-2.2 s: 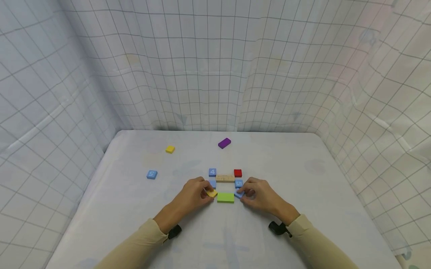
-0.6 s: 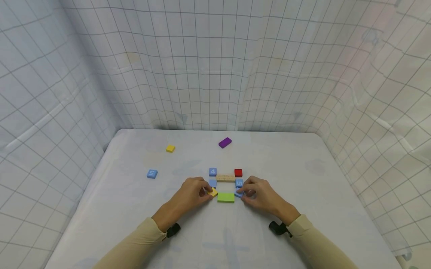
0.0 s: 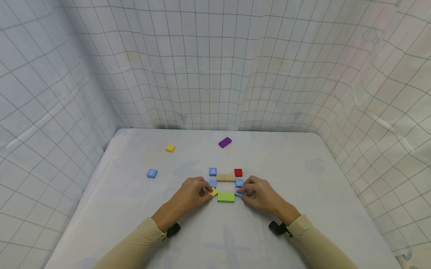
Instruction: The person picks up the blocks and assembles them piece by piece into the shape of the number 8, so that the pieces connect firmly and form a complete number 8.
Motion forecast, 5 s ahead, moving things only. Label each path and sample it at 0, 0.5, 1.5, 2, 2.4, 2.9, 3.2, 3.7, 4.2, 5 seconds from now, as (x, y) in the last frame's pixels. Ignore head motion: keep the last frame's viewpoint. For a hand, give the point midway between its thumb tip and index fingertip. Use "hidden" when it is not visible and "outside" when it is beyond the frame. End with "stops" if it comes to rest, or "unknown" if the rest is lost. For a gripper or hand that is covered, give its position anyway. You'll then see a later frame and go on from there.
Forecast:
left hand: (204, 195) (204, 195) (205, 195) (204, 194) (204, 194) (203, 187) (203, 183) (207, 183) (209, 183) (205, 183)
right hand: (233, 196) (233, 196) (233, 196) (234, 196) (234, 196) (235, 189) (235, 184) stops

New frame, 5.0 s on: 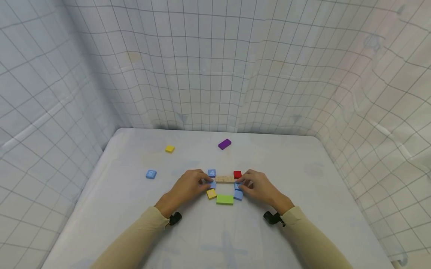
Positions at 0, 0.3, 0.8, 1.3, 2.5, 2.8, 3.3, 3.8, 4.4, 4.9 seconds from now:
left hand: (204, 184) (204, 185) (204, 185) (204, 185) (204, 174) (204, 173) (204, 173) (198, 170) (163, 166) (150, 175)
right hand: (231, 186) (231, 186) (231, 187) (231, 186) (232, 175) stops

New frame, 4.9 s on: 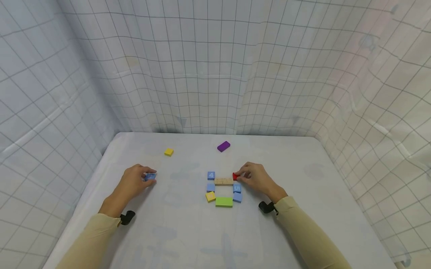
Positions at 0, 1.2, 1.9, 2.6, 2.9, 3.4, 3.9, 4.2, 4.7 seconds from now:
light blue square block: (150, 177) (178, 169) (190, 165) (197, 165) (200, 165) (205, 166) (209, 167) stops
left hand: (149, 178) (174, 170) (186, 166) (192, 164) (195, 164) (200, 165) (203, 165) stops

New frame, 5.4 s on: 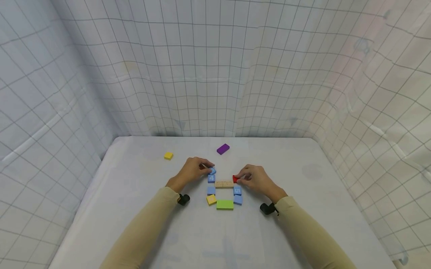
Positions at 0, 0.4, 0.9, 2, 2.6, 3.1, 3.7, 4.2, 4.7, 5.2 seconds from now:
bright yellow square block: (168, 155) (168, 155) (168, 155) (169, 155) (180, 156) (193, 158) (204, 160) (212, 160) (223, 162) (229, 166)
left hand: (206, 168) (206, 168) (192, 159) (165, 155) (176, 156) (188, 158) (198, 160) (206, 158) (216, 161) (222, 165)

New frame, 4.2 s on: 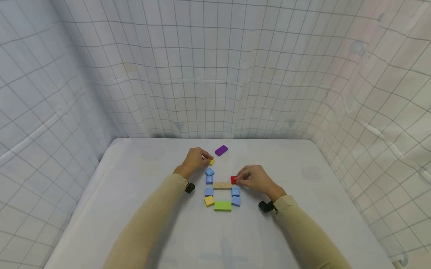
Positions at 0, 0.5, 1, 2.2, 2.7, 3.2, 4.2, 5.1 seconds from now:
bright yellow square block: (211, 161) (221, 163) (228, 167) (234, 171) stops
left hand: (204, 160) (214, 162) (220, 166) (227, 170) (228, 171) (228, 170) (215, 150) (214, 153)

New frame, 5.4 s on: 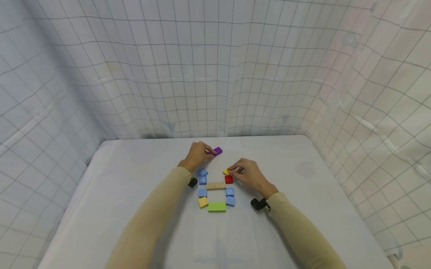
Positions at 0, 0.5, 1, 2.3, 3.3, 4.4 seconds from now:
purple rectangular block: (216, 152) (217, 157) (216, 161) (216, 169) stops
left hand: (208, 155) (207, 160) (208, 164) (207, 169) (207, 170) (196, 168)

